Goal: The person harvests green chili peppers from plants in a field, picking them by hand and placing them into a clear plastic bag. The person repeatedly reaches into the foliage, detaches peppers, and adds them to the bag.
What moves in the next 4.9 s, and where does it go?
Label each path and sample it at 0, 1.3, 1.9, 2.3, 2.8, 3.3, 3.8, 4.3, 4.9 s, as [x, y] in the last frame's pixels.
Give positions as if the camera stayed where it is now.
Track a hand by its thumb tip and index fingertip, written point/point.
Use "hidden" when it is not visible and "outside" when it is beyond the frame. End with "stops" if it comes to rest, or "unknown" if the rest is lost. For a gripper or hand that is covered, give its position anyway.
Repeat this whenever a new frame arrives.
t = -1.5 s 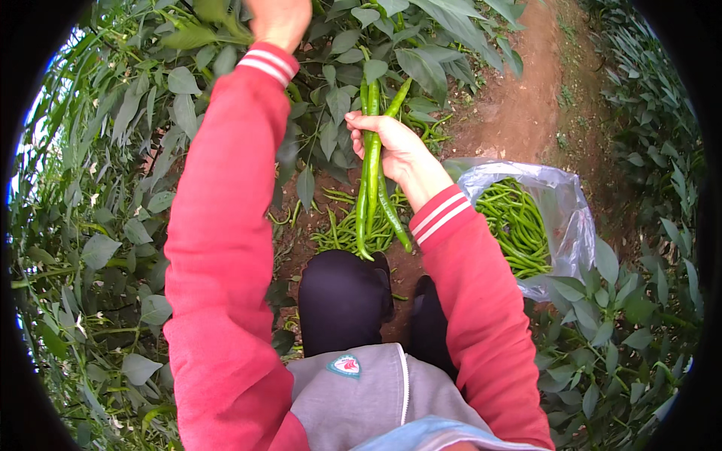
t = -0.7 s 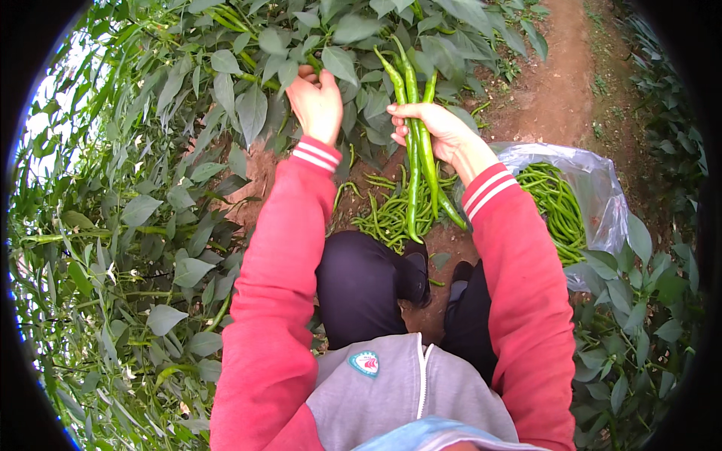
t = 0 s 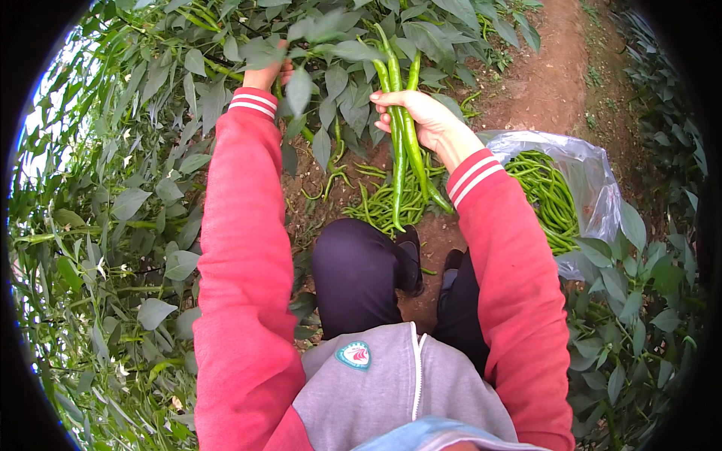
bunch of long green chili peppers: [403, 131] [344, 140] [310, 185] [419, 87] [430, 84] [433, 72] [432, 73] [431, 73] [437, 79]
long thin green chili pepper: [298, 122] [272, 179] hidden hidden hidden hidden hidden hidden hidden
left hand: [287, 47]/[290, 49] [265, 68]/[281, 79] [201, 157]/[190, 157] [330, 112]/[331, 92] [353, 102]/[360, 97] [323, 54]/[319, 48] [335, 65]/[331, 63] [370, 83]/[363, 75] [406, 127]/[402, 117]
right hand: [373, 100]/[373, 100] [303, 160]/[298, 129] [289, 202]/[292, 182] [377, 70]/[386, 69] [391, 61]/[395, 57] [396, 54]/[401, 60] [401, 55]/[404, 57] [391, 53]/[402, 56] [404, 65]/[407, 64]

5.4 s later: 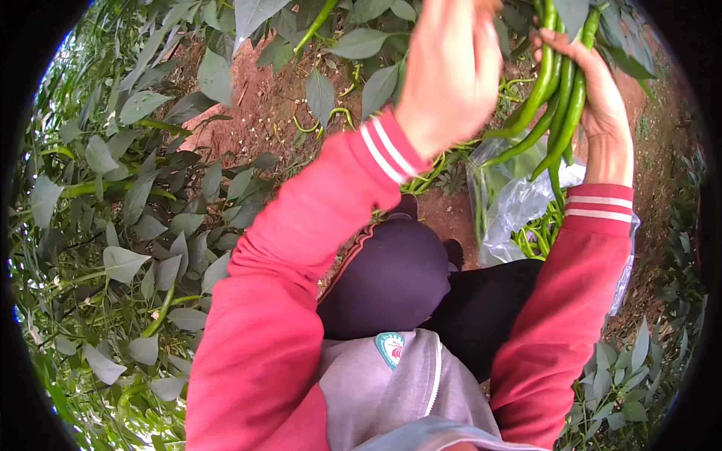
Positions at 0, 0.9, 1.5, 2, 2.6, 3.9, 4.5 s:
bunch of long green chili peppers: [561, 90] [548, 74] [552, 81] [548, 80] [544, 77] [540, 80] [550, 82]
light green chili pepper: [544, 77] [527, 60] [533, 65] [528, 61] [524, 57] hidden hidden
left hand: [503, 21]/outside outside outside outside outside unknown
right hand: [553, 35]/[536, 27] [540, 24]/[525, 16] [548, 26]/[533, 19] [543, 24]/[529, 17] [540, 19]/[532, 16] [539, 26]/[531, 22] [553, 29]/[546, 21]

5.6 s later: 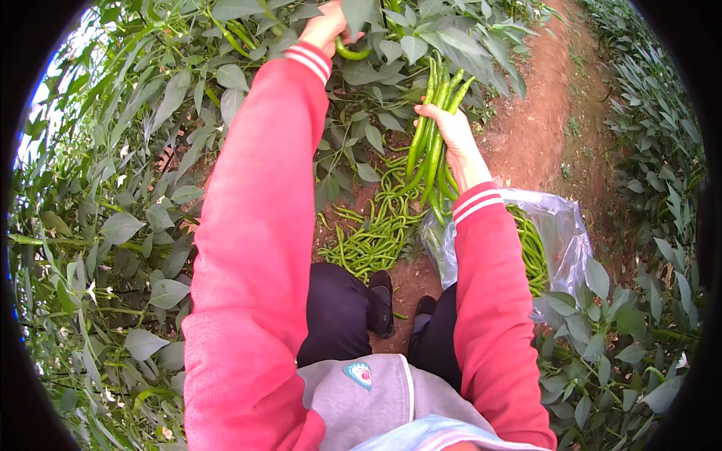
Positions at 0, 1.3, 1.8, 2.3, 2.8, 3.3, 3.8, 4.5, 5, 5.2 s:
bunch of long green chili peppers: [435, 138] [302, 221] [347, 151] [372, 137] [385, 129] [401, 123] [394, 132] [347, 217] [433, 219] [446, 209]
left hand: [347, 9]/[353, 3] [216, 99]/[212, 97] [226, 108]/[216, 96] [305, 176]/[306, 171] [254, 141]/[253, 139] [322, 147]/[316, 143] [319, 164]/[319, 154] [346, 231]/[351, 162] [468, 197]/[466, 190] [475, 198]/[475, 183]
right hand: [419, 107]/[421, 99] [301, 233]/[303, 203] [316, 131]/[322, 125] [343, 116]/[348, 111] [356, 107]/[360, 105] [375, 101]/[377, 101] [366, 112]/[368, 107] [329, 241]/[323, 198] [503, 136]/[489, 125] [478, 83]/[474, 70]

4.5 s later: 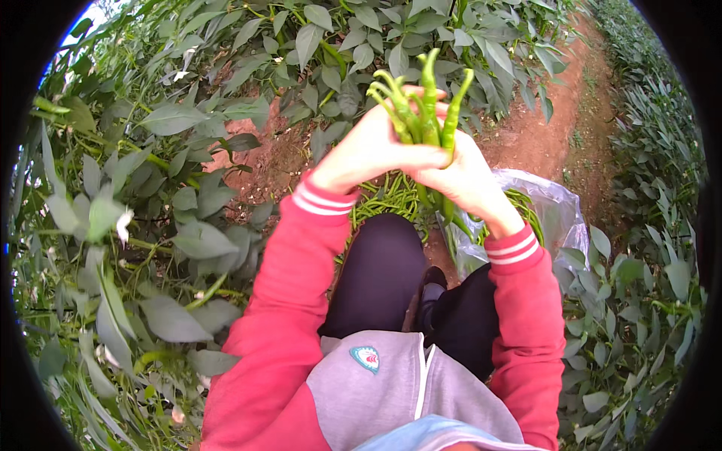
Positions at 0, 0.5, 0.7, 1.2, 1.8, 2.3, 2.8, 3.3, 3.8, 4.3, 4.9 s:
bunch of long green chili peppers: [431, 144] [483, 169] [490, 166] [480, 129] [477, 139] [489, 158] [486, 134] [415, 75] [339, 68] [313, 57] [313, 62]
left hand: [436, 152]/[441, 102] [513, 156]/[510, 151] [515, 160]/[513, 150] [507, 110]/[501, 97] [507, 127]/[503, 113] [511, 140]/[504, 125] [497, 114]/[488, 107] [437, 59]/[426, 42] [349, 34]/[332, 13] [322, 15]/[316, 8] outside/[325, 0]
right hand: [410, 164]/[405, 129] [533, 122]/[521, 113] [512, 79]/[509, 69] [493, 58]/[489, 53] [532, 79]/[525, 76] [508, 62]/[501, 59] [492, 53]/[486, 43] [366, 35]/[363, 12] [391, 98]/[389, 67] [471, 134]/[465, 137] [408, 95]/[407, 92]

